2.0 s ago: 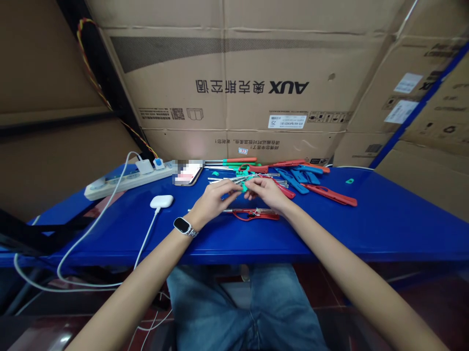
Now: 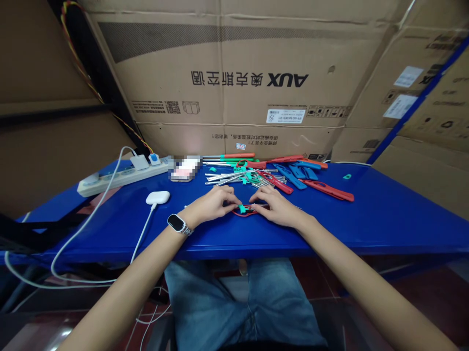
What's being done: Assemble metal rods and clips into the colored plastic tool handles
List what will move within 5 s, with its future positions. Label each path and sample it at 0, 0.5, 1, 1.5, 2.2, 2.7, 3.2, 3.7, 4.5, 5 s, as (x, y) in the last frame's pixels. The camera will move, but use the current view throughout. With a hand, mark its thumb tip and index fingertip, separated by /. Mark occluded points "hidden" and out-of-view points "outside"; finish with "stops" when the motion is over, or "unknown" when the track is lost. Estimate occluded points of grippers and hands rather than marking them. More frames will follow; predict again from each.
green trigger clip: (242, 209) (243, 209) (245, 207) (246, 205) (248, 204) (247, 203) (246, 201) (248, 202) (251, 202) (252, 204)
left hand: (239, 205)/(243, 207) (237, 206)/(242, 208) (239, 205)/(241, 206) (238, 208)/(239, 206) (239, 209)/(239, 211) (239, 209)/(239, 211) (238, 210)/(240, 210) (235, 205)/(239, 205) (237, 197)/(238, 199) (243, 208)/(241, 207)

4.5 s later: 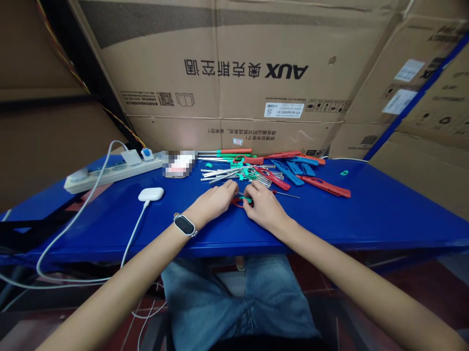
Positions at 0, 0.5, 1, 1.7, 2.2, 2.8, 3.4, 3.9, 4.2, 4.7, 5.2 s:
left hand: (233, 194)/(234, 196) (240, 205)/(238, 204) (237, 204)/(240, 197) (232, 205)/(242, 203) (232, 204)/(238, 206) (242, 202)/(241, 204) (241, 209)/(240, 201) (234, 207)/(239, 203) (235, 206)/(238, 201) (231, 195)/(238, 188) (249, 174)/(249, 177)
right hand: (246, 199)/(244, 199) (248, 199)/(244, 201) (249, 200)/(248, 205) (249, 200)/(248, 204) (250, 200)/(246, 201) (248, 201)/(244, 196) (250, 209)/(251, 206) (249, 210)/(249, 204) (248, 209)/(251, 207) (262, 186)/(259, 188) (274, 177)/(271, 177)

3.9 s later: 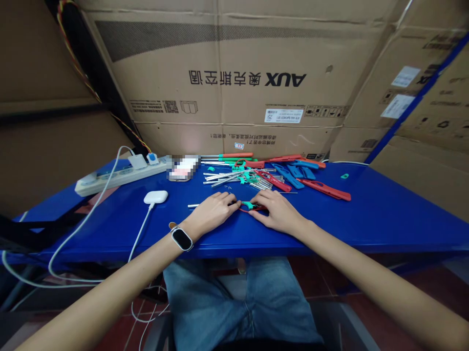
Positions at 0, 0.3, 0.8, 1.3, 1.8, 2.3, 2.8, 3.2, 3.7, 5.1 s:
red handle cover half: (278, 183) (278, 183) (278, 180) (278, 177) (268, 173) (261, 188) (254, 191) (251, 199) (251, 202) (257, 204)
left hand: (236, 210)/(240, 206) (236, 208)/(239, 203) (233, 198)/(239, 191) (250, 178)/(251, 180) (242, 172)/(244, 174) (248, 176)/(241, 175) (239, 182)/(235, 185) (236, 190)/(234, 194) (237, 185)/(236, 196) (252, 213)/(249, 202)
right hand: (250, 212)/(251, 207) (249, 211)/(252, 209) (263, 189)/(260, 191) (274, 180)/(272, 180) (267, 176)/(263, 164) (254, 191)/(248, 181) (251, 198)/(250, 189) (250, 206)/(248, 198) (251, 209)/(249, 201) (258, 211)/(265, 206)

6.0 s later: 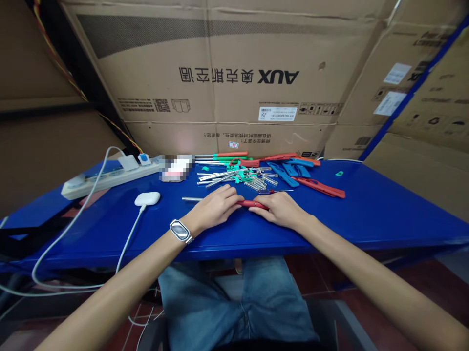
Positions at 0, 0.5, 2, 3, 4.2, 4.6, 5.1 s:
red handle half with metal rod: (240, 204) (239, 205) (239, 176) (183, 177) (225, 194) (226, 194) (218, 193)
red handle cover half: (251, 204) (249, 205) (238, 196) (179, 197) (220, 197) (223, 196) (212, 196)
green plastic collar: (205, 169) (205, 169) (205, 169) (206, 164) hidden hidden (271, 178)
left hand: (242, 205)/(244, 203) (241, 207)/(242, 204) (248, 163)/(250, 171) (192, 167)/(191, 173) (234, 195)/(233, 196) (235, 194)/(233, 197) (228, 192)/(227, 193)
right hand: (250, 209)/(255, 209) (250, 211)/(268, 213) (239, 191)/(245, 212) (205, 170)/(207, 170) (238, 179)/(252, 196) (240, 177)/(249, 198) (270, 165)/(268, 179)

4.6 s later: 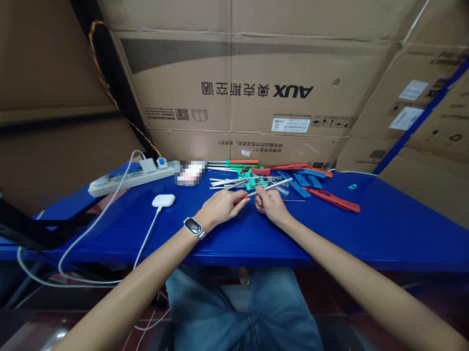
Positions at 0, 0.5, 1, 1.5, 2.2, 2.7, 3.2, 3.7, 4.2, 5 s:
red handle half with metal rod: (239, 200) (231, 198) (230, 199) (230, 198) (242, 197) (241, 197) (239, 197) (238, 197) (240, 195) (248, 193)
red handle cover half: (236, 202) (225, 201) (224, 201) (224, 201) (237, 201) (237, 200) (237, 199) (232, 201) (238, 198) (240, 197)
green plastic collar: hidden (288, 187) (284, 179) (278, 181) (254, 192) (249, 192) (247, 192) (242, 193) (245, 190) (260, 186)
left hand: (248, 201)/(245, 203) (242, 198)/(239, 199) (241, 199)/(237, 200) (239, 198)/(236, 200) (245, 197)/(242, 200) (243, 200)/(243, 195) (242, 199)/(244, 189) (241, 198)/(241, 198) (246, 200)/(244, 196) (238, 202)/(236, 202)
right hand: (255, 185)/(263, 205) (284, 174)/(281, 188) (273, 175)/(277, 180) (273, 177)/(269, 174) (253, 184)/(261, 200) (253, 185)/(256, 197) (248, 187)/(252, 198) (244, 191)/(246, 195) (251, 186)/(254, 186) (260, 181)/(266, 185)

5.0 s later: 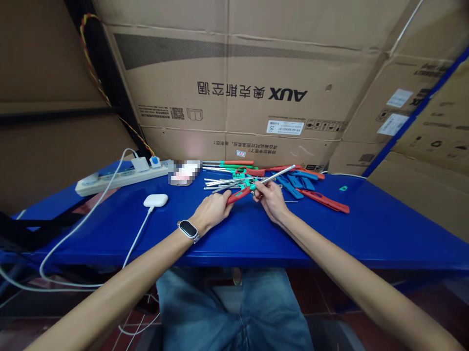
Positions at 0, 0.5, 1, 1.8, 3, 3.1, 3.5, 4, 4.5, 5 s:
red handle half with metal rod: (241, 194) (241, 196) (236, 190) (246, 185) (236, 210) (235, 211) (235, 210) (236, 209) (222, 210) (222, 210)
green trigger clip: hidden (240, 197) (234, 192) hidden (239, 207) (238, 207) (234, 208) (230, 208) (225, 209) (225, 209)
red handle cover half: (234, 198) (231, 201) (228, 197) (239, 196) (248, 212) (247, 213) (248, 210) (249, 211) (236, 210) (236, 210)
green plastic collar: (253, 187) (254, 188) (245, 180) (258, 168) hidden hidden hidden hidden (205, 215) (206, 215)
small igniter with thin wire: hidden hidden hidden hidden hidden hidden hidden (263, 189) (242, 174) (245, 177)
left hand: (232, 202)/(229, 203) (242, 207)/(228, 211) (243, 203)/(225, 210) (245, 202)/(238, 209) (244, 215)/(242, 209) (243, 215)/(245, 209) (243, 212)/(240, 211) (246, 213)/(247, 208) (225, 188)/(226, 196) (228, 191)/(225, 198)
right hand: (253, 182)/(259, 186) (254, 177)/(262, 194) (243, 170)/(251, 184) (238, 178)/(241, 190) (248, 218)/(242, 208) (247, 219)/(241, 208) (274, 203)/(265, 197) (263, 195)/(261, 192) (235, 171)/(239, 169) (243, 172)/(246, 176)

